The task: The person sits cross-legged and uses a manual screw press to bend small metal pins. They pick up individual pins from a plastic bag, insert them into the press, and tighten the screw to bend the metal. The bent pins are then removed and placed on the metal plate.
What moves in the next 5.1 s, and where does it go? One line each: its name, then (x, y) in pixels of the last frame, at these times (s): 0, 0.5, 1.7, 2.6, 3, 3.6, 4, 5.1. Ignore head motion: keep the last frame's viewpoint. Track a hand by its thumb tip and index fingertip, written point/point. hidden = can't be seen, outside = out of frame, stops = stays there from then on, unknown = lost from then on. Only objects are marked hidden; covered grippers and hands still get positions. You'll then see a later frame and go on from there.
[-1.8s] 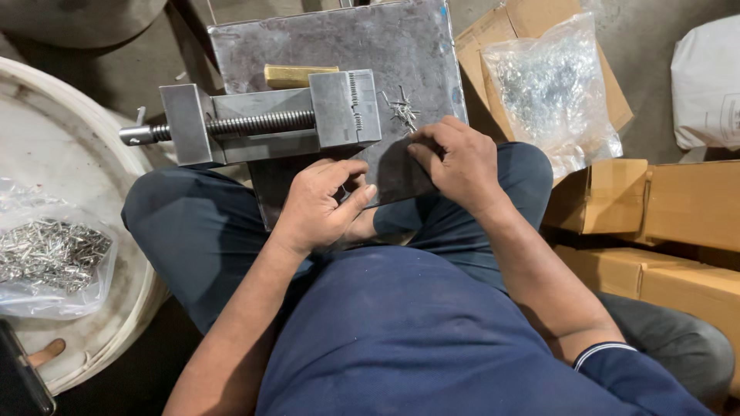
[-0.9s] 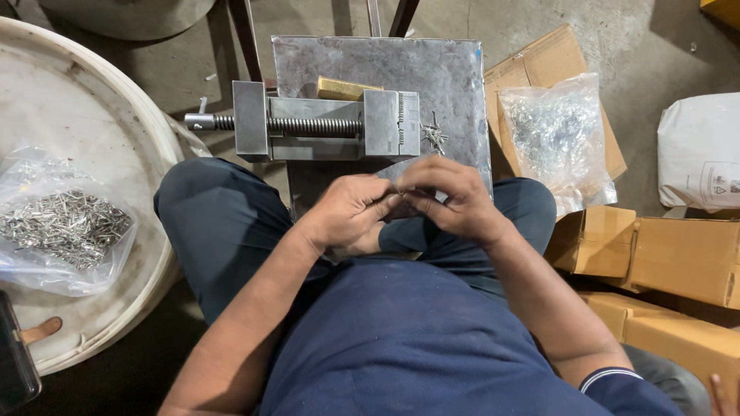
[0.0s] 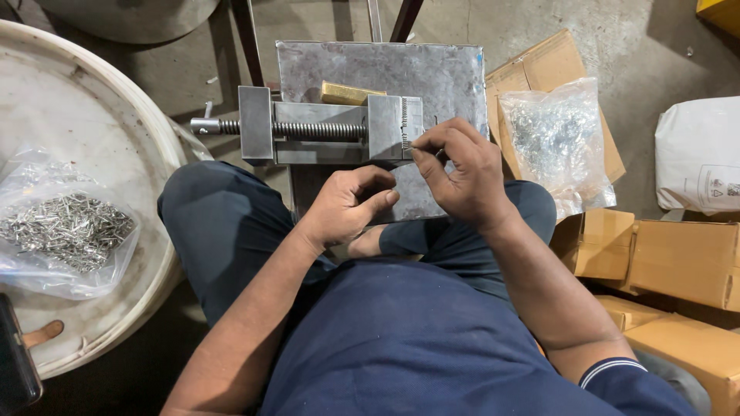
small metal pin: hidden hidden hidden (412, 176) (412, 179) (412, 140) hidden hidden
left hand: (395, 197)/(396, 188) (396, 198)/(397, 187) (403, 201)/(397, 187) (411, 182)/(398, 187) (408, 187)/(398, 191) (410, 188)/(403, 177) (408, 192)/(399, 183) (415, 200)/(391, 199)
right hand: (414, 151)/(419, 146) (424, 151)/(423, 140) (442, 161)/(449, 154) (422, 180)/(421, 172) (420, 185)/(423, 176) (417, 146)/(421, 139) (442, 132)/(445, 124) (416, 176)/(420, 175)

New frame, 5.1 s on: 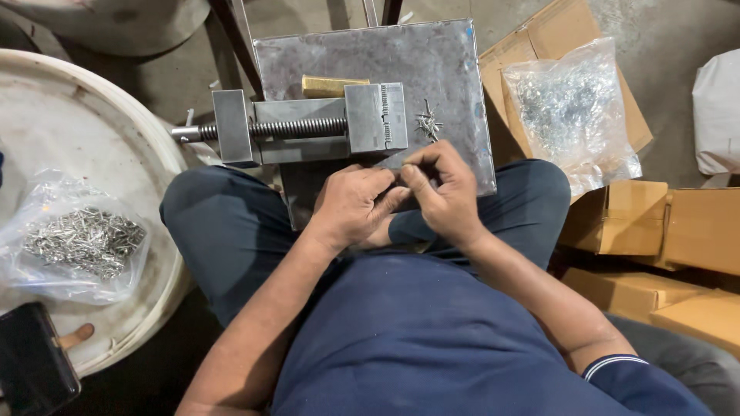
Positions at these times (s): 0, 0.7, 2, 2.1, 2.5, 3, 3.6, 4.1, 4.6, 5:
small metal pin: (398, 173) (400, 143) hidden hidden hidden hidden hidden hidden hidden hidden
small metal pin: hidden hidden (438, 143) (437, 139) (431, 139) (412, 176) (401, 176) (390, 142) (390, 139) hidden
left hand: (407, 194)/(384, 195) (398, 184)/(393, 163) (400, 193)/(395, 172) (401, 194)/(396, 173) (402, 194)/(398, 175) (410, 198)/(402, 176) (398, 186)/(400, 175) (399, 188)/(393, 157) (399, 190)/(393, 158) (397, 196)/(391, 174)
right hand: (407, 169)/(411, 168) (411, 148)/(414, 143) (453, 152)/(451, 145) (447, 149)/(444, 140) (448, 150)/(433, 141) (416, 173)/(421, 168) (411, 179)/(415, 171) (397, 145)/(399, 137) (402, 148)/(398, 134) (460, 127)/(462, 117)

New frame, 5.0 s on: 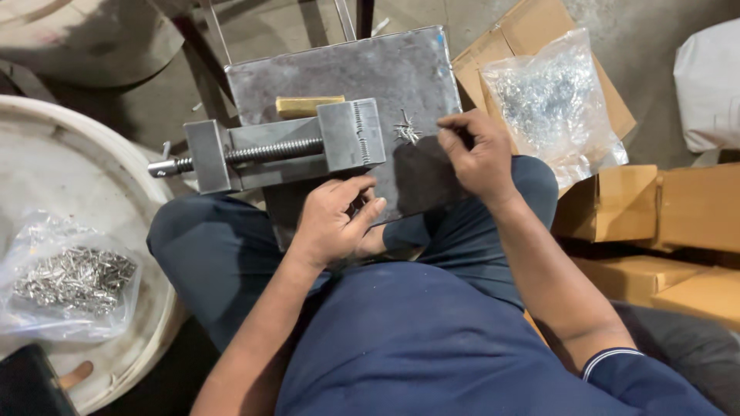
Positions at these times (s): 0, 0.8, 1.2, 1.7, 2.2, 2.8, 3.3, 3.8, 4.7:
small metal pin: hidden hidden hidden hidden (408, 152) (395, 189) (388, 185) (381, 182) (373, 144)
left hand: (382, 206)/(375, 184) (389, 216)/(380, 190) (391, 222)/(381, 196) (393, 219)/(384, 195) (398, 217)/(386, 192) (396, 219)/(395, 209) (386, 195)/(378, 187) (375, 192)/(371, 192) (373, 190)/(374, 172)
right hand: (442, 132)/(442, 123) (406, 140)/(410, 130) (402, 152)/(405, 137) (407, 156)/(410, 146) (414, 159)/(419, 150) (403, 189)/(400, 193) (395, 167)/(395, 175) (391, 184)/(390, 178) (380, 147)/(382, 142)

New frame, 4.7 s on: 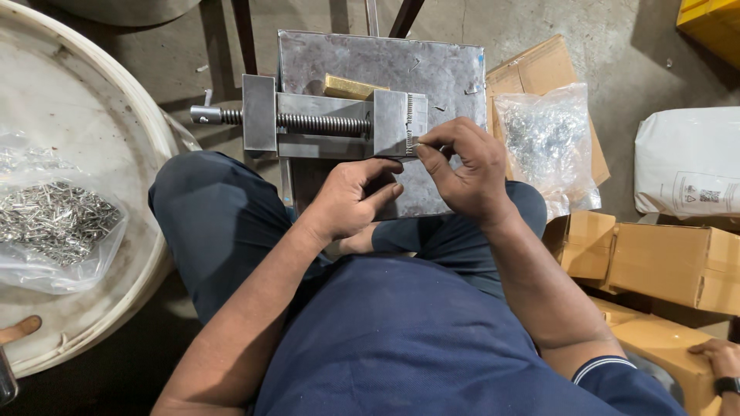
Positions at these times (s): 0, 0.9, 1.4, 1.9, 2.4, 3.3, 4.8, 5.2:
small metal pin: (471, 91) (471, 91) (471, 91) (471, 91) (466, 103) hidden (401, 177) (411, 155)
left hand: (398, 189)/(401, 171) (399, 196)/(402, 172) (397, 193)/(398, 175) (398, 193)/(398, 175) (399, 192)/(400, 173) (408, 195)/(407, 173) (401, 189)/(405, 190) (400, 186)/(403, 173)
right hand: (421, 147)/(425, 142) (492, 91)/(490, 84) (472, 93)/(478, 88) (480, 110)/(480, 104) (472, 113)/(476, 107) (463, 142)/(468, 139) (410, 184)/(411, 173) (422, 158)/(427, 153)

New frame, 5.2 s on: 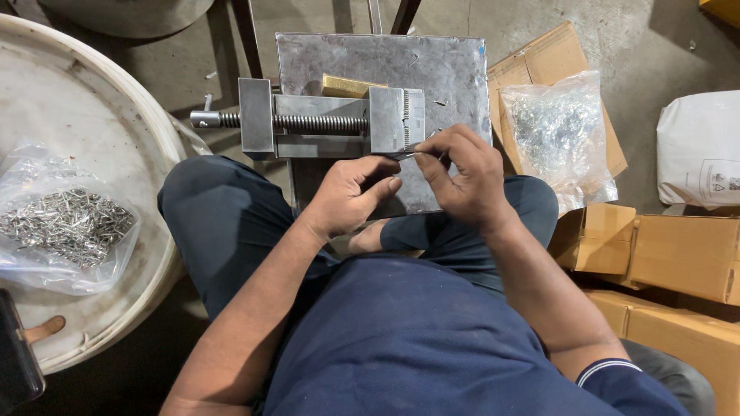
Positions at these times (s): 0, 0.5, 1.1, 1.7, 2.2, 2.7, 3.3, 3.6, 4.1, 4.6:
small metal pin: (417, 55) (417, 55) (417, 55) (417, 55) (422, 51) (413, 106) (402, 179) (410, 144) (407, 145) hidden
right hand: (419, 156)/(423, 151) (417, 150)/(420, 145) (414, 150)/(417, 145) (411, 155)/(411, 147) (430, 48)/(433, 39) (439, 71)/(448, 71) (410, 178)/(413, 174) (418, 145)/(422, 139) (413, 148)/(415, 142) (431, 145)/(428, 136)

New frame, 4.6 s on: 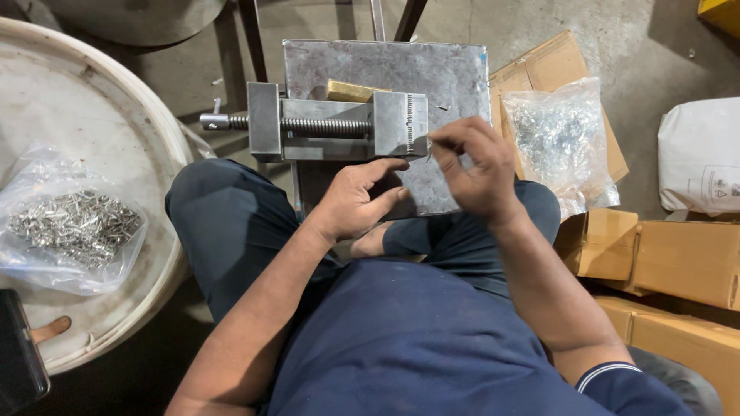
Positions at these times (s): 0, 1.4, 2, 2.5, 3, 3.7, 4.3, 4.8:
small metal pin: (443, 107) (423, 183) (410, 206) (417, 225) (409, 232) (392, 227) (390, 230) (350, 219)
left hand: (404, 194)/(406, 164) (427, 206)/(425, 193) (414, 205)/(419, 214) (418, 228)/(412, 245) (421, 247)/(411, 239) (397, 234)/(387, 238) (397, 232)/(388, 234) (354, 222)/(347, 229)
right hand: (438, 144)/(436, 136) (436, 191)/(433, 192) (425, 221)/(428, 209) (436, 230)/(434, 223) (423, 233)/(422, 234) (403, 230)/(402, 224) (402, 228)/(400, 223) (417, 220)/(413, 211)

